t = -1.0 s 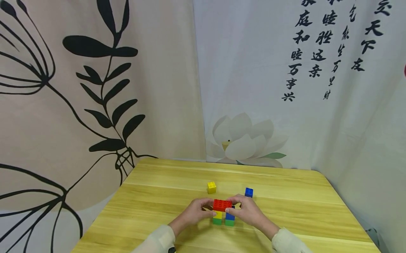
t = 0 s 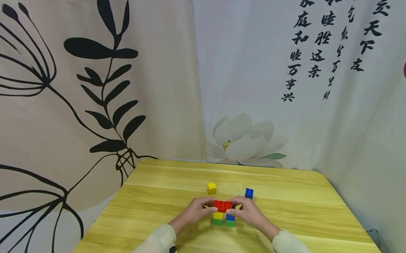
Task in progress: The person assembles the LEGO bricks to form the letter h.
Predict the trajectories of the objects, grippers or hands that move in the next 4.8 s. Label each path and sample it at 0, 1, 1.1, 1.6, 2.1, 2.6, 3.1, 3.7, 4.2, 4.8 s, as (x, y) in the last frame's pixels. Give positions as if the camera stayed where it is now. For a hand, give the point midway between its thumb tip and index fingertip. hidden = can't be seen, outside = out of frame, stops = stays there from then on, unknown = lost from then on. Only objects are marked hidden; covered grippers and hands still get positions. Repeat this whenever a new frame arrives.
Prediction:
right hand: (222, 206) (223, 206) (224, 207) (225, 207) (224, 205) (223, 206) (223, 206) (224, 205) (228, 203) (233, 203)

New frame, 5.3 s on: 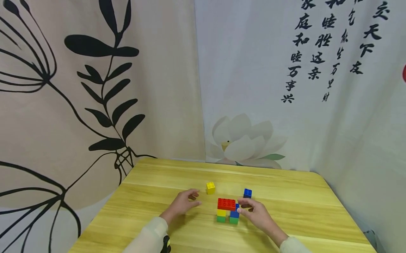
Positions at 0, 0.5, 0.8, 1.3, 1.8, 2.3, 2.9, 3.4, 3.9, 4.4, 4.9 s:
yellow square LEGO brick: (211, 188) (211, 188) (211, 188) (211, 187) (211, 187) (206, 184) (206, 181) (210, 180) (216, 182) (221, 189) (222, 196)
left hand: (197, 196) (198, 188) (201, 184) (205, 184) (206, 186) (201, 183) (201, 180) (205, 179) (212, 182) (217, 188) (218, 194)

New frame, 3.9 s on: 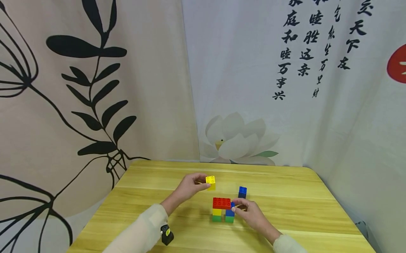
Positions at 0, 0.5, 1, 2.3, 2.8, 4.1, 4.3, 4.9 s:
yellow square LEGO brick: (211, 182) (216, 188) (217, 195) stops
left hand: (206, 182) (211, 188) (213, 193) (214, 196) (214, 197) (213, 201) stops
right hand: (227, 205) (227, 204) (227, 205) (227, 204) (227, 204) (236, 201) (239, 199) (245, 192)

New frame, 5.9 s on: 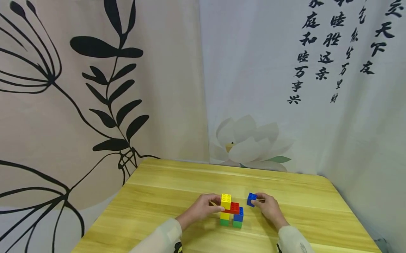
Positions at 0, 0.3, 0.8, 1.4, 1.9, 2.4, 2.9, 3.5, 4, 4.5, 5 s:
blue square LEGO brick: (252, 200) (252, 197) (249, 192) (239, 186) (233, 185) (228, 190) (226, 194) stops
right hand: (250, 197) (249, 194) (247, 190) (237, 184) (231, 183) (226, 188) (223, 191) (223, 192) (222, 192) (222, 192) (224, 195)

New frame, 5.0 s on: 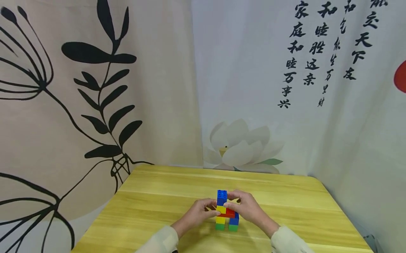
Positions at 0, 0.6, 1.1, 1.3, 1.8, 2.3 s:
yellow square LEGO brick: (221, 209) (221, 209) (221, 209) (222, 209) (221, 205) (221, 200)
blue square LEGO brick: (222, 197) (222, 197) (222, 198) (222, 198) (221, 193) (220, 189)
right hand: (220, 198) (230, 207) (232, 214) stops

